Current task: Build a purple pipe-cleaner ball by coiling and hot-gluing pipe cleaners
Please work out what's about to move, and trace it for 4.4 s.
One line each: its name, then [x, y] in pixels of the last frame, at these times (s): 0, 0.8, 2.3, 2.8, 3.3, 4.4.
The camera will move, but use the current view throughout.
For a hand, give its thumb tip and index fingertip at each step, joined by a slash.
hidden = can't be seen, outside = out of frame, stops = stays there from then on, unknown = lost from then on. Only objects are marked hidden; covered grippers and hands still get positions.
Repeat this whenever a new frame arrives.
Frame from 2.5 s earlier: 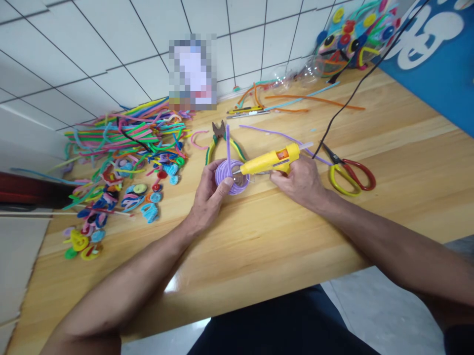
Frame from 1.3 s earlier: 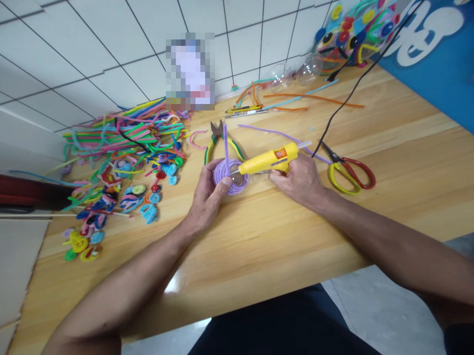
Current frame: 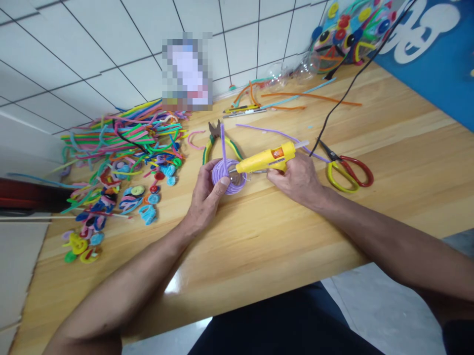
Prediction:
yellow hot glue gun: [270, 158] [272, 158] [271, 158] [292, 142] [379, 98] [347, 124]
right hand: [274, 167]/[272, 167] [275, 167]/[274, 168] [274, 167]/[273, 167] [275, 154]/[284, 161] [361, 110]/[369, 106] [223, 166]/[238, 160]

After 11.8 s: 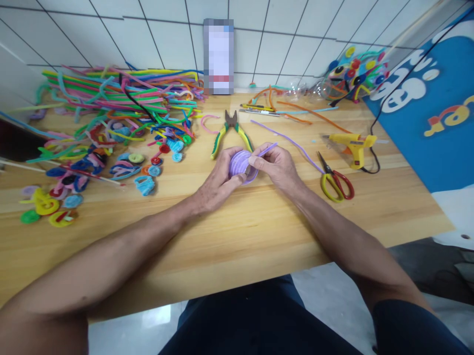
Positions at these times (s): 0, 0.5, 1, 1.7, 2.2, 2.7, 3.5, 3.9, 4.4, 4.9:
left hand: [244, 178]/[243, 152] [243, 177]/[243, 153] [243, 178]/[242, 152] [241, 176]/[243, 153] [242, 176]/[244, 153] [245, 172]/[243, 153] [248, 169]/[244, 155] [242, 168]/[239, 152] stops

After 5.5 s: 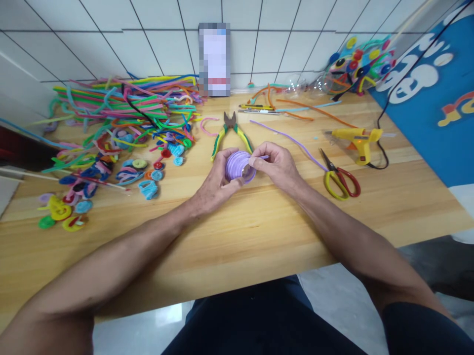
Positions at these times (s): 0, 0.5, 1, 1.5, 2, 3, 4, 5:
yellow hot glue gun: [360, 137] [360, 137] [360, 137] [360, 137] [360, 137] [360, 137] [289, 142] [283, 145]
left hand: [246, 178]/[237, 152] [246, 180]/[241, 152] [245, 180]/[240, 151] [247, 181]/[241, 154] [241, 178]/[243, 153] [243, 171]/[235, 149] [236, 160]/[232, 145] [238, 162]/[236, 147]
right hand: [248, 161]/[252, 162] [248, 162]/[255, 161] [249, 165]/[257, 160] [246, 168]/[256, 164] [242, 168]/[254, 162] [371, 153]/[379, 154] [275, 154]/[288, 163] [276, 158]/[284, 162]

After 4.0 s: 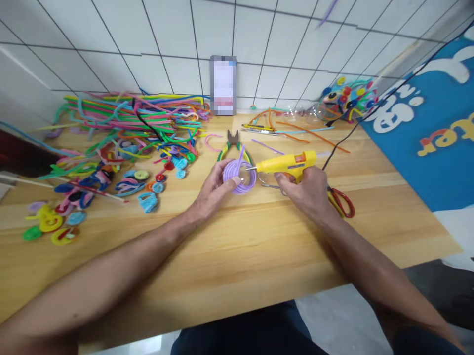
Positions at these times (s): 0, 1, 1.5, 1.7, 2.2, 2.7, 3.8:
yellow hot glue gun: [290, 164] [284, 165] [285, 165] [285, 166] [284, 166] [285, 166] [337, 149]
left hand: [239, 178]/[235, 162] [241, 180]/[239, 164] [242, 180]/[239, 164] [242, 180]/[239, 164] [242, 180]/[239, 164] [241, 180]/[240, 164] [246, 190]/[241, 166]
right hand: [276, 174]/[288, 182] [276, 177]/[284, 181] [276, 177]/[284, 180] [276, 177]/[286, 181] [281, 180]/[287, 182] [280, 179]/[287, 182] [329, 159]/[333, 157]

